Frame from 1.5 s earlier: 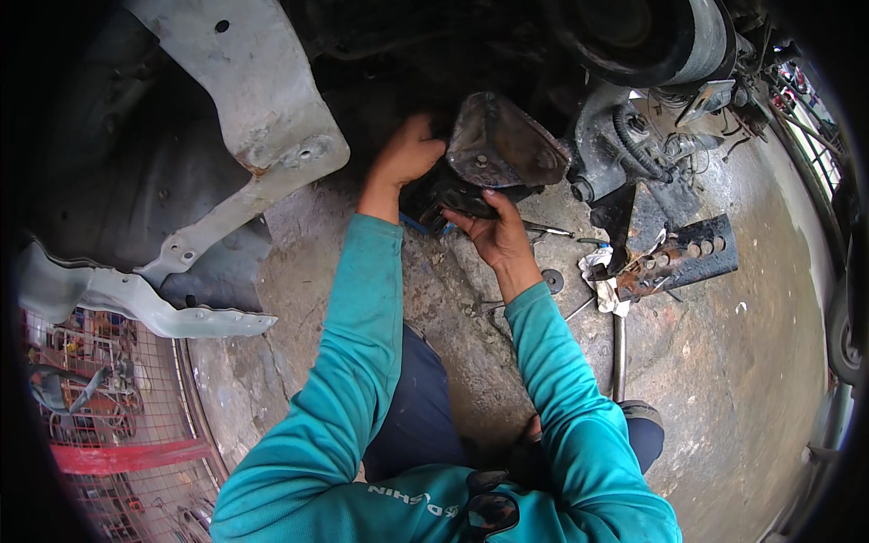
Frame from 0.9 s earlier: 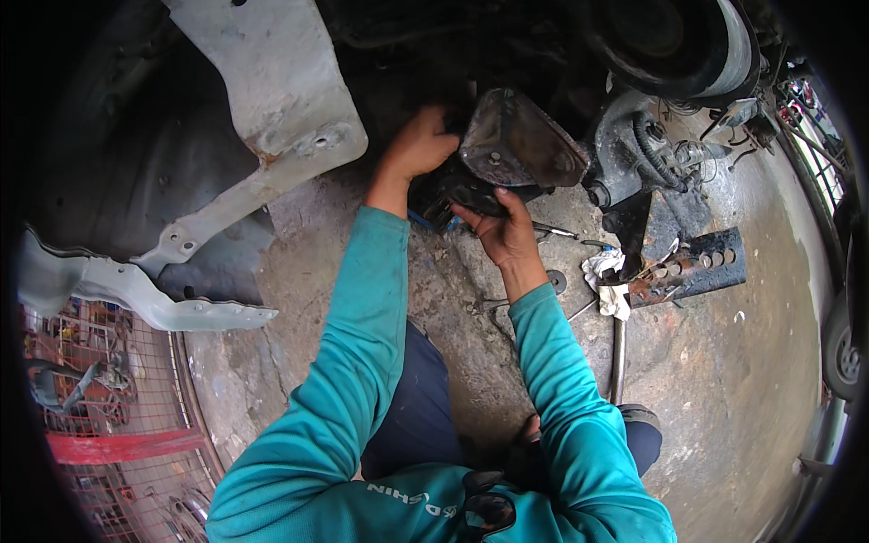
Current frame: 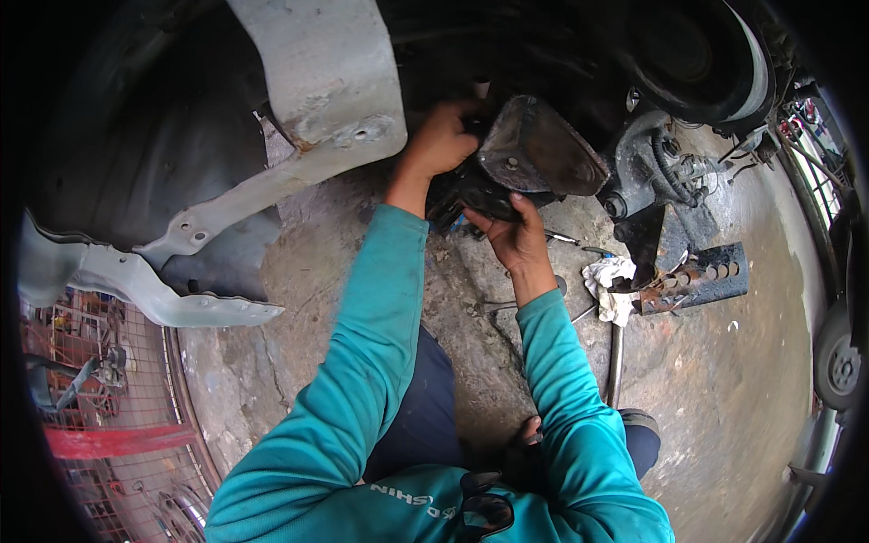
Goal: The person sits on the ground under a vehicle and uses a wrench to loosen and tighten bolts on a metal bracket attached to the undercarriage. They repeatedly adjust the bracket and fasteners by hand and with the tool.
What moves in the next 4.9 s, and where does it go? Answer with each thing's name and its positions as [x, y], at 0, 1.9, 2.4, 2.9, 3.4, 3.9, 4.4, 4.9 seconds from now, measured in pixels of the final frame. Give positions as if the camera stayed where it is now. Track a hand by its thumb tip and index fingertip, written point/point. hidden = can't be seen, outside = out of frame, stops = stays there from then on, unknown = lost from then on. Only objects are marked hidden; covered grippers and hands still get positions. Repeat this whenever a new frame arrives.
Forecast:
rusty metal mounting bracket: [530, 156] [486, 164] [483, 159] [469, 162] [464, 163] [468, 163] stops
left hand: [472, 141]/[486, 109] [466, 133]/[463, 111] [473, 135]/[471, 112] [472, 133]/[467, 110] [461, 131]/[462, 118] [463, 139]/[463, 121] [475, 135]/[468, 118] [481, 134]/[480, 115]
right hand: [515, 193]/[492, 180] [495, 201]/[487, 186] [494, 198]/[484, 183] [480, 202]/[473, 186] [475, 202]/[472, 191] [475, 208]/[471, 196] [467, 208]/[457, 193] [473, 206]/[465, 190]

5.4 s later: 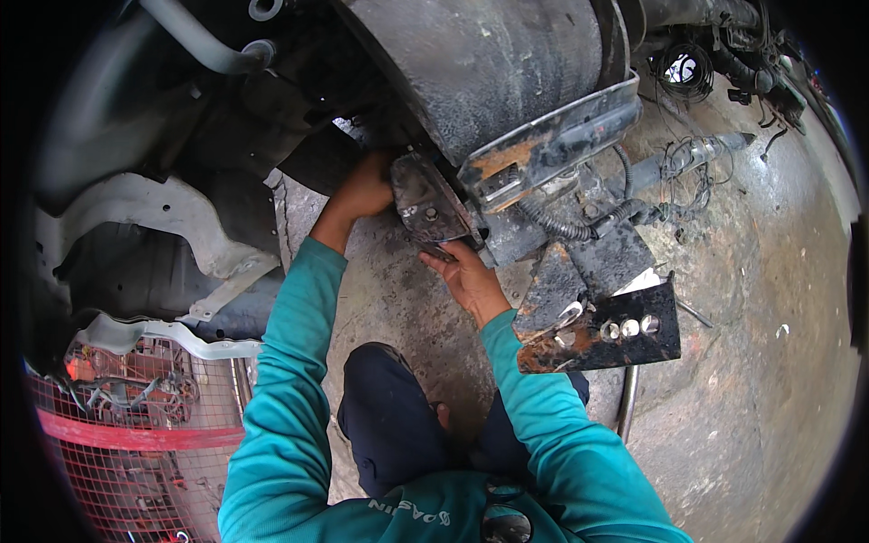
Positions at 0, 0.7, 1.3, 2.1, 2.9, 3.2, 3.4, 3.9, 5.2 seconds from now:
rusty metal mounting bracket: [428, 205] [428, 204] [430, 205] [426, 204] [431, 204] [437, 199] stops
right hand: [445, 242]/[439, 228] [444, 241]/[438, 228] [446, 240]/[438, 228] [445, 241]/[440, 227] [448, 239]/[444, 226] [450, 236]/[455, 219] [451, 236]/[458, 217] [453, 233]/[452, 213] [451, 232]/[450, 210]

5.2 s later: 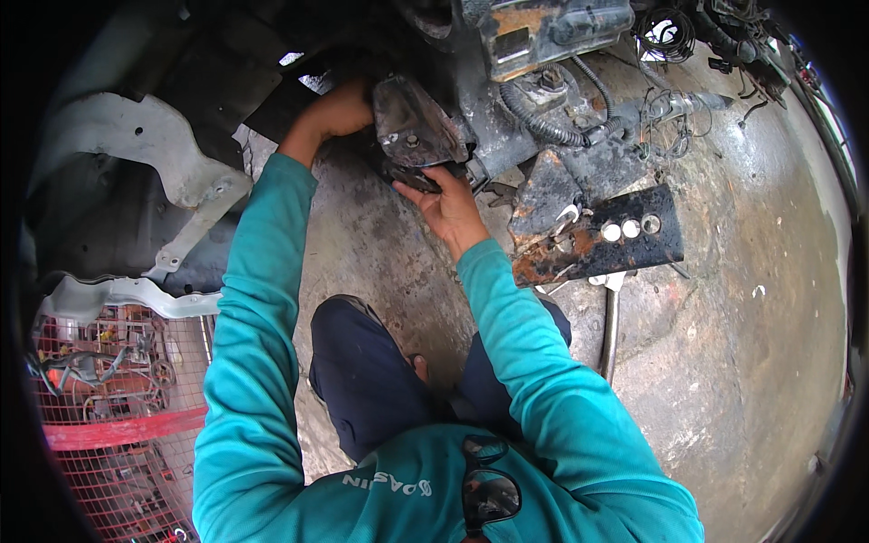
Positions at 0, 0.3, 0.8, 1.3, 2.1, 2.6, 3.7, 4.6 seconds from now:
rusty metal mounting bracket: [414, 132] [412, 131] [419, 132] [416, 132] [421, 132] [422, 131] [432, 127] [434, 125]

